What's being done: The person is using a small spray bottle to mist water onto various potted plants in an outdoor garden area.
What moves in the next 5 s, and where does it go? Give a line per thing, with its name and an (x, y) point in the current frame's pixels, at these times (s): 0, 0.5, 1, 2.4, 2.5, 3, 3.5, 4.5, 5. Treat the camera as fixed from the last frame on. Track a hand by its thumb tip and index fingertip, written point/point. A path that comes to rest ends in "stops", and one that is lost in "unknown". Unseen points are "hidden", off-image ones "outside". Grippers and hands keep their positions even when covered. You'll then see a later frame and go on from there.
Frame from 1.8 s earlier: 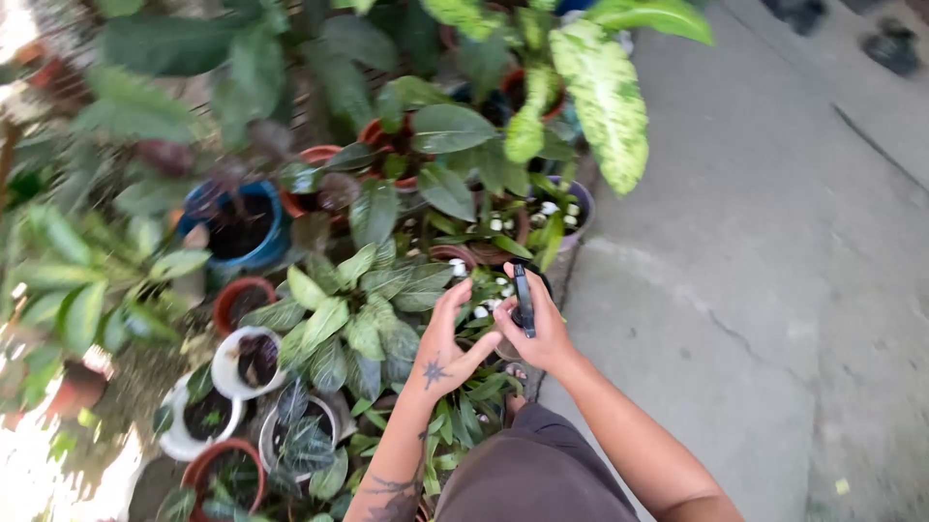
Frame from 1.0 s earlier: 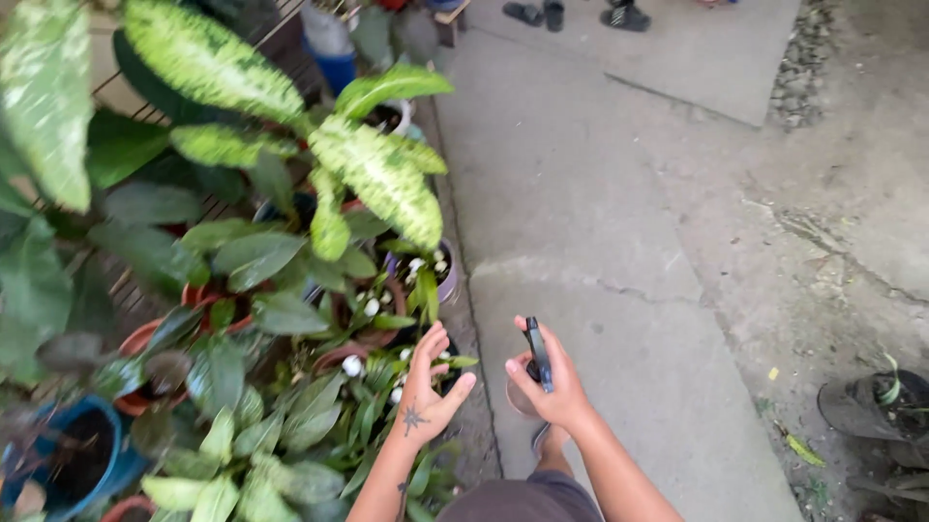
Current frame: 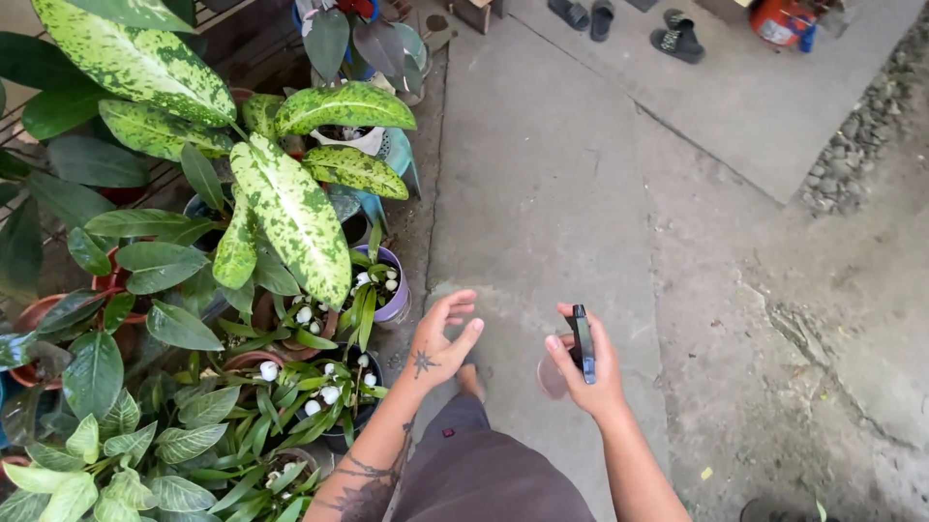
clear spray bottle with black trigger: (572, 357) (548, 207) (541, 98) outside outside outside outside outside outside
left hand: (480, 321)/(470, 293) (473, 178)/(462, 155) (463, 101)/(445, 83) outside outside outside outside outside outside
right hand: (554, 337)/(564, 310) (530, 195)/(531, 177) (525, 88)/(520, 78) outside outside outside outside outside outside

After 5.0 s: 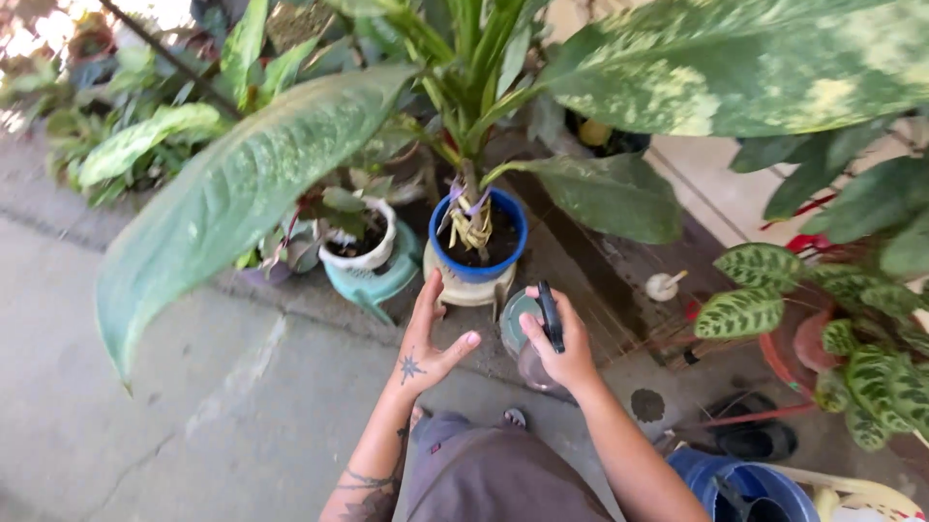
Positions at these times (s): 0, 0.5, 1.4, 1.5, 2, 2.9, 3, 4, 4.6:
clear spray bottle with black trigger: (546, 336) (526, 327) (528, 312) (528, 311) (533, 317) (538, 337) (537, 336) (528, 347) (529, 345)
left hand: (480, 338)/(437, 272) (465, 334)/(420, 281) (466, 324)/(426, 274) (467, 324)/(426, 273) (475, 325)/(436, 274) (478, 330)/(452, 294) (481, 326)/(456, 290) (487, 317)/(462, 283) (481, 323)/(462, 287)
right hand: (521, 317)/(531, 291) (502, 304)/(506, 293) (505, 290)/(511, 276) (506, 291)/(512, 276) (511, 294)/(516, 285) (513, 311)/(520, 311) (511, 313)/(521, 308) (501, 324)/(509, 320) (504, 320)/(516, 314)

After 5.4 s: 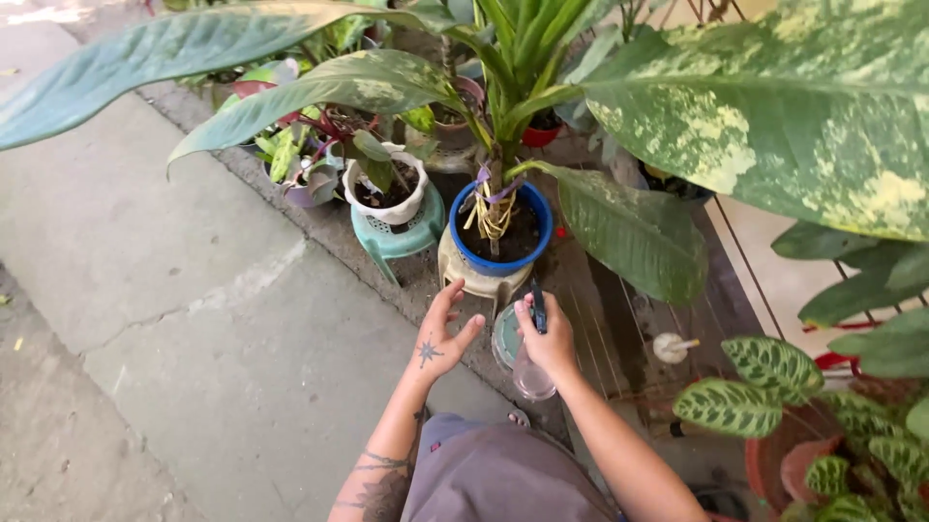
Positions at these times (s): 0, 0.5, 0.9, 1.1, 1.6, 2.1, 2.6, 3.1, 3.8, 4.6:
clear spray bottle with black trigger: (536, 339) (523, 342) (506, 339) (507, 335) (511, 334) (508, 345) (517, 340) (492, 324) (451, 331) (450, 353)
left hand: (484, 320)/(463, 282) (477, 322)/(461, 284) (468, 323)/(454, 285) (467, 323)/(453, 285) (467, 319)/(453, 281) (466, 324)/(453, 286) (477, 327)/(464, 287) (500, 353)/(491, 285) (467, 320)/(474, 287) (469, 332)/(471, 310)
right hand: (517, 305)/(527, 303) (506, 306)/(516, 310) (487, 310)/(498, 307) (491, 311)/(501, 305) (500, 310)/(508, 299) (484, 316)/(497, 315) (504, 310)/(517, 307) (472, 310)/(497, 288) (481, 311)/(490, 287) (491, 326)/(512, 293)

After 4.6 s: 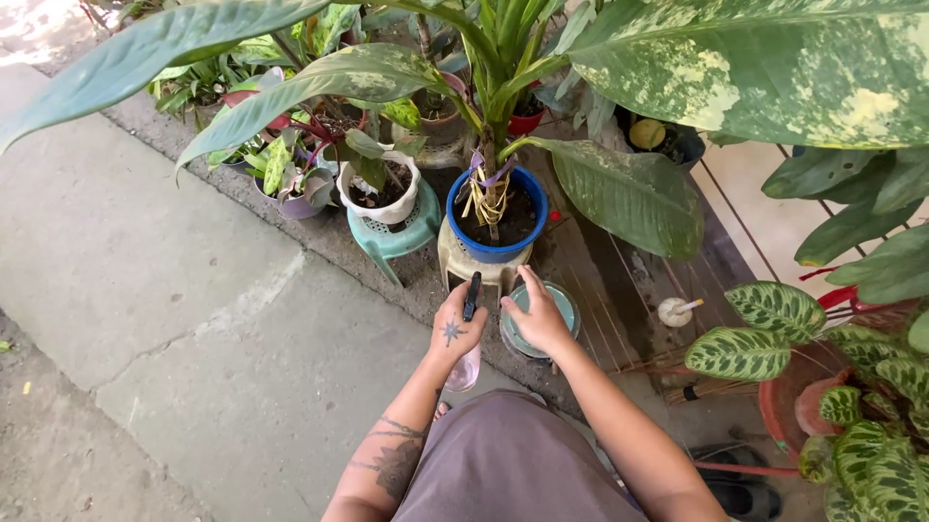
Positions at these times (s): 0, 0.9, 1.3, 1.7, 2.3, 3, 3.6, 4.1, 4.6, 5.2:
clear spray bottle with black trigger: (466, 331) (459, 335) (462, 336) (466, 338) (452, 333) (456, 337) (447, 341) (447, 350) (480, 342) (467, 348)
left hand: (482, 308)/(481, 288) (472, 308)/(474, 301) (478, 308)/(484, 301) (484, 313)/(488, 306) (470, 309)/(471, 299) (469, 310)/(471, 306) (463, 318)/(466, 311) (463, 326)/(465, 312) (503, 337)/(483, 307) (491, 381)/(457, 312)
right hand: (502, 300)/(518, 268) (508, 302)/(524, 268) (510, 301)/(527, 268) (517, 300)/(536, 267) (507, 292)/(515, 259) (515, 299)/(529, 264) (502, 329)/(524, 293) (489, 344)/(512, 304) (474, 378)/(492, 307) (453, 344)/(464, 304)

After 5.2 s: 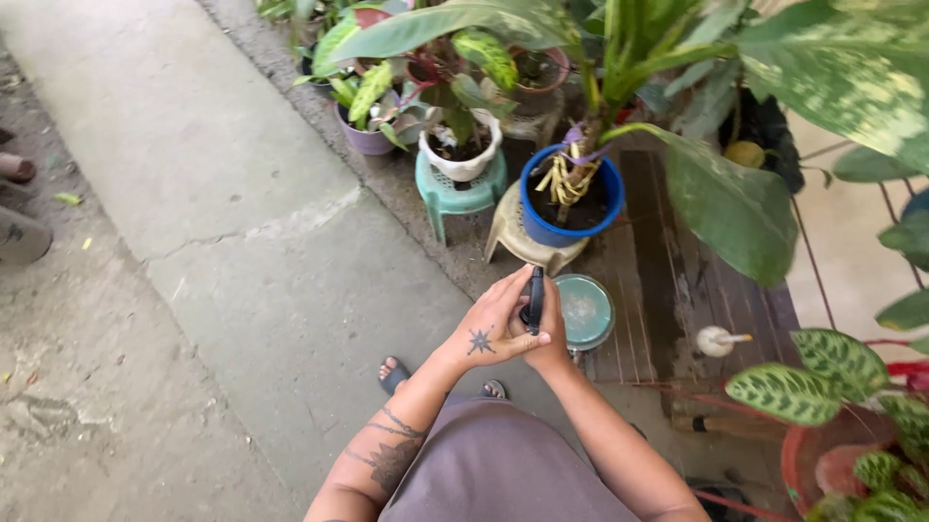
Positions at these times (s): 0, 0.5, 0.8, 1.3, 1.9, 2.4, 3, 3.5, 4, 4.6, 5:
clear spray bottle with black trigger: (533, 309) (434, 270) (365, 245) (276, 198) (231, 79) (196, 30) outside outside outside outside outside
left hand: (552, 345)/(535, 272) (388, 268)/(375, 225) (285, 240)/(272, 200) (180, 207)/(141, 162) (141, 94)/(94, 57) (103, 45)/(75, 18) outside outside outside outside outside
right hand: (516, 303)/(538, 268) (419, 255)/(435, 228) (353, 225)/(366, 202) (261, 183)/(272, 160) (215, 64)/(223, 43) (180, 17)/outside outside outside outside outside outside

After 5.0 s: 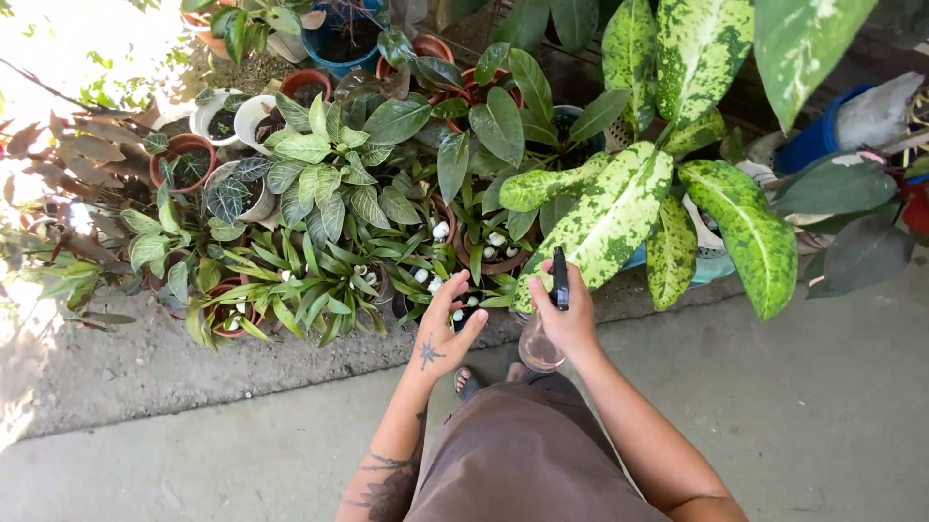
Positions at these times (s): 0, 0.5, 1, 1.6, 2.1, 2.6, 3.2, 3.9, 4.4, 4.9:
clear spray bottle with black trigger: (552, 307) (539, 284) (508, 246) (467, 246) (435, 244) (462, 245) (440, 234) (450, 240) (443, 236) (457, 239)
left hand: (484, 311)/(467, 272) (466, 282)/(438, 241) (439, 257)/(406, 198) (394, 233)/(373, 178) (380, 226)/(361, 179) (392, 227)/(376, 179) (390, 208)/(372, 160) (385, 215)/(370, 167) (382, 216)/(364, 168) (388, 218)/(372, 170)
right hand: (537, 279)/(548, 271) (518, 259)/(523, 255) (486, 220)/(500, 206) (454, 217)/(468, 213) (417, 215)/(433, 215) (452, 214)/(463, 218) (423, 208)/(439, 203) (437, 211)/(447, 216) (427, 204)/(441, 206) (445, 206)/(458, 212)

